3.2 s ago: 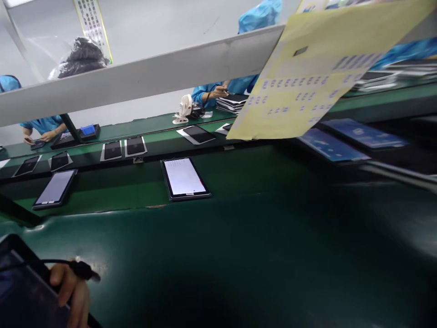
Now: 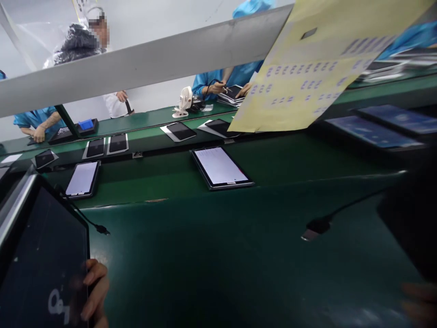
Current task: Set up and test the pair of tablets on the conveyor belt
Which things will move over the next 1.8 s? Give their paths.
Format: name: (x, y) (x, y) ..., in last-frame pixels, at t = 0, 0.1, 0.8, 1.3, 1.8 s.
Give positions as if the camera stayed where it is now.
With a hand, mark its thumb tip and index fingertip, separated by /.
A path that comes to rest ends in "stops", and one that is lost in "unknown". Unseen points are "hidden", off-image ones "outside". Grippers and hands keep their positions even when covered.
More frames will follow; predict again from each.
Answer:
black tablet: hidden hidden (116, 264) (123, 243) (127, 245)

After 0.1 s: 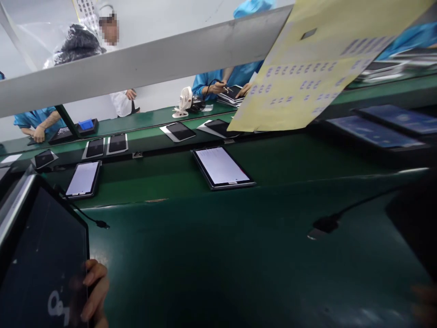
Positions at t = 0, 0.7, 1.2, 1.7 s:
black tablet: hidden (115, 264) (123, 244) (127, 245)

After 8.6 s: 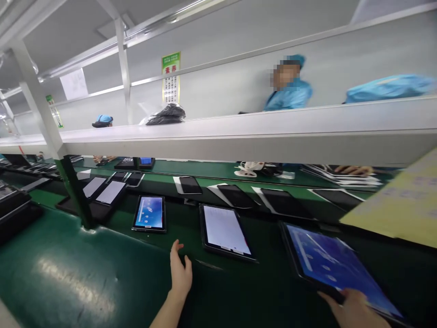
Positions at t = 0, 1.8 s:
black tablet: (335, 269) (394, 258)
black tablet: (225, 231) (264, 232)
left hand: (185, 255)/(177, 240) (256, 252)/(259, 249)

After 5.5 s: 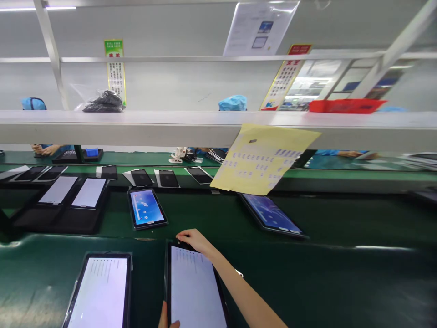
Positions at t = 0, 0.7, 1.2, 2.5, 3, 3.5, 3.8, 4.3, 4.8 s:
black tablet: (101, 293) (101, 293) (101, 305) (108, 301) (112, 304) (118, 302) (117, 309) (121, 302) (122, 300)
black tablet: (196, 290) (195, 290) (190, 279) (190, 279) (190, 279) (207, 297) (206, 296) (206, 301) (202, 303)
right hand: (175, 235)/(177, 240) (177, 239)/(180, 243) (242, 243)/(238, 238) (96, 254)/(101, 257) (105, 249)/(110, 249) (173, 304)/(170, 316) (227, 277)/(222, 274) (222, 276)/(218, 266) (227, 281)/(219, 275)

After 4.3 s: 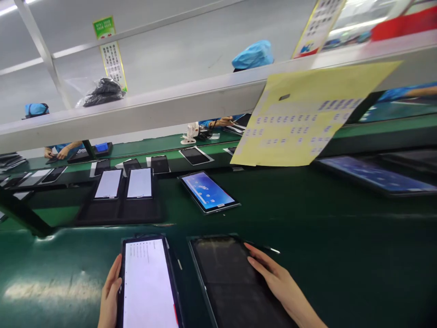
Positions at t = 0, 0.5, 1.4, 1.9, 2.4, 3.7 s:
black tablet: (147, 284) (148, 282) (153, 283) (153, 285) (154, 293) (154, 283)
black tablet: (234, 282) (230, 284) (233, 295) (230, 294) stops
left hand: (119, 275)/(119, 259) (121, 275)/(120, 258) (126, 266)/(126, 254) (127, 267)/(126, 254) (135, 267)/(127, 250) (129, 255)/(124, 246)
right hand: (250, 257)/(245, 246) (256, 263)/(247, 256) (254, 296)/(267, 273) (209, 275)/(230, 251) (238, 283)/(260, 264) (232, 303)/(225, 302)

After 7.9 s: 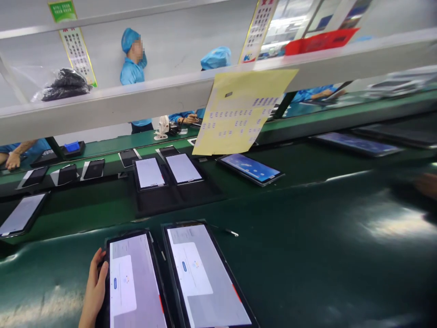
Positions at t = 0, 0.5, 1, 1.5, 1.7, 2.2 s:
left hand: (104, 261)/(101, 250) (104, 258)/(101, 249) (111, 271)/(103, 254) (111, 269)/(104, 253) (110, 270)/(104, 254) (114, 276)/(105, 254)

